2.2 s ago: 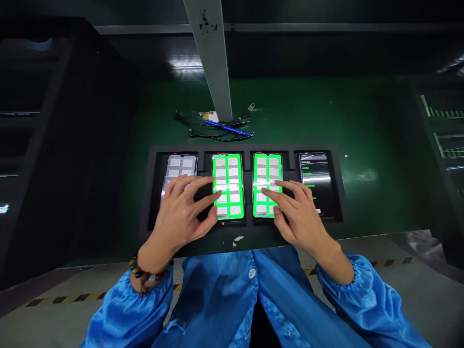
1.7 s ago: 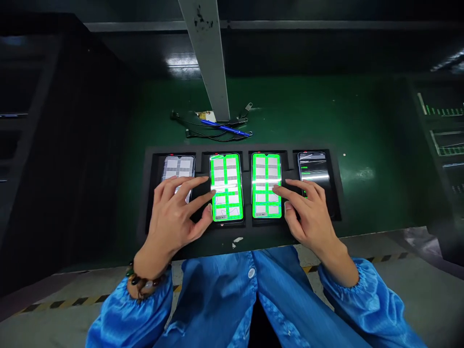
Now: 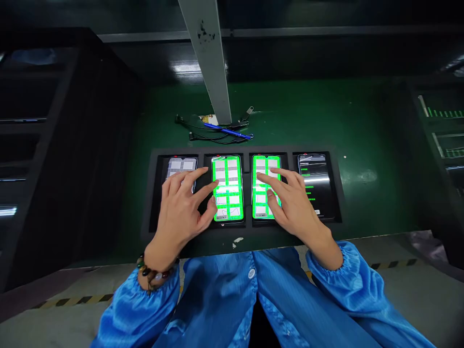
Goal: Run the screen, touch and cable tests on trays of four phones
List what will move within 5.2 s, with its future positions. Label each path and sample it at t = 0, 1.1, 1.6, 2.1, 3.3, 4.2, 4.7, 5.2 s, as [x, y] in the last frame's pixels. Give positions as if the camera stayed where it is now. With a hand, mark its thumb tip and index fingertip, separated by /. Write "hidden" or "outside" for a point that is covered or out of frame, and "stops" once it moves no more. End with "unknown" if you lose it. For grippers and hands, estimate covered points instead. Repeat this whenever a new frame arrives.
black foam tray: [245, 190] [245, 190] [245, 190] [267, 190] stops
left hand: [212, 197]/[218, 184] [222, 186]/[227, 169] [176, 177]/[172, 161] [178, 192]/[176, 177] [199, 152]/[206, 166] stops
right hand: [271, 192]/[257, 177] [273, 181]/[259, 164] [276, 201]/[265, 182] [261, 192]/[245, 174] [226, 191]/[211, 177] [230, 252]/[201, 241] [256, 248]/[225, 233] [251, 226]/[226, 208]

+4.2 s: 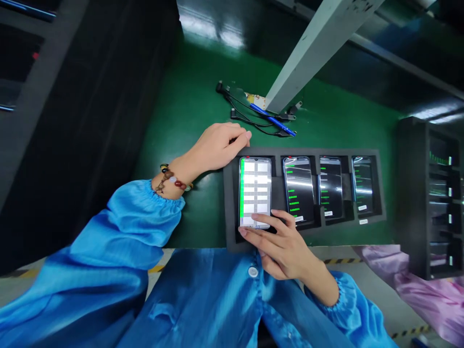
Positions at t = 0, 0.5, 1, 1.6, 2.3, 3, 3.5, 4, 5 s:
right hand: [264, 246]/[239, 233] [288, 245]/[270, 228] [286, 224]/[269, 202] [284, 185]/[268, 161] [266, 180]/[248, 158] [281, 232]/[258, 217] [268, 234]/[244, 217] [277, 224]/[258, 204] [283, 221]/[264, 201]

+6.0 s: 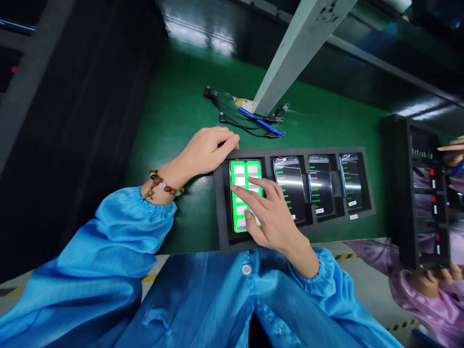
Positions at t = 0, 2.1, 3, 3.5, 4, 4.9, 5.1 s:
left hand: [237, 139]/[235, 154] [182, 165]/[199, 146] [282, 185]/[290, 176] [283, 177]/[290, 172] [279, 172]/[286, 164] [184, 173]/[194, 164] [185, 174]/[196, 162]
right hand: [250, 211]/[232, 185] [348, 198]/[335, 185] [353, 196]/[337, 183] [351, 202]/[336, 189] [351, 202]/[336, 190] [282, 204]/[267, 190] [275, 193]/[263, 175]

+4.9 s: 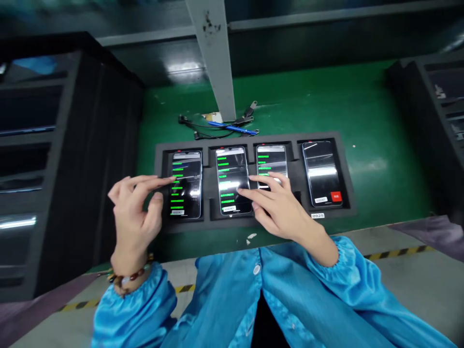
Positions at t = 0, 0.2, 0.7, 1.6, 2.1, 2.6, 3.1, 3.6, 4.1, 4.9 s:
smartphone: [273, 176] [273, 176] [273, 176] [273, 176] [273, 176] [273, 176] [273, 176] [273, 176] [273, 176] [288, 174]
left hand: [164, 192]/[174, 183] [168, 193]/[178, 180] [165, 187]/[171, 168] [179, 196]/[161, 164] [170, 193]/[162, 166] [165, 191]/[163, 168] [174, 195]/[177, 178] unknown
right hand: [261, 201]/[243, 191] [253, 192]/[236, 177] [248, 201]/[229, 188] [343, 184]/[330, 171] [339, 183]/[324, 172] [285, 190]/[270, 174] [310, 177]/[305, 158] [309, 179]/[343, 151] [298, 180]/[329, 148] [279, 172]/[286, 128]

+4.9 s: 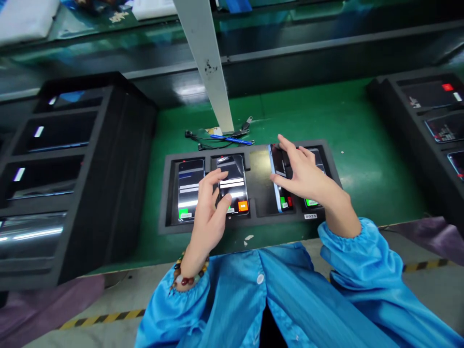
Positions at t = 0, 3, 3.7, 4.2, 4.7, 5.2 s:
smartphone: [281, 179] [268, 182] stops
left hand: [228, 194]/[227, 176] [171, 185]/[163, 175] [187, 191]/[169, 174] unknown
right hand: [272, 177]/[276, 139] [293, 209]/[276, 200] [290, 200]/[276, 191] [336, 186]/[328, 172] [320, 178]/[317, 169] [320, 170]/[314, 165]

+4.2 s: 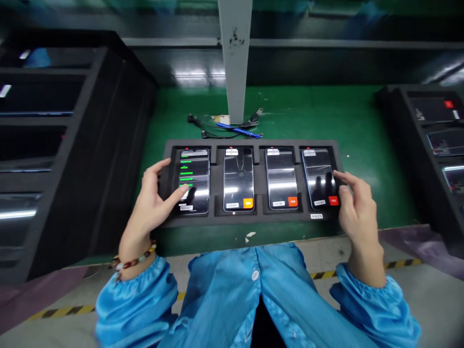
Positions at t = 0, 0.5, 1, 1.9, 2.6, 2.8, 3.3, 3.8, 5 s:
right hand: [344, 188]/[336, 174] [328, 179]/[324, 170] [330, 170]/[322, 165] [283, 173]/[281, 163] [278, 175]/[281, 158] [316, 171]/[321, 157] [331, 172]/[328, 164] [344, 168]/[335, 157] [331, 174]/[317, 163]

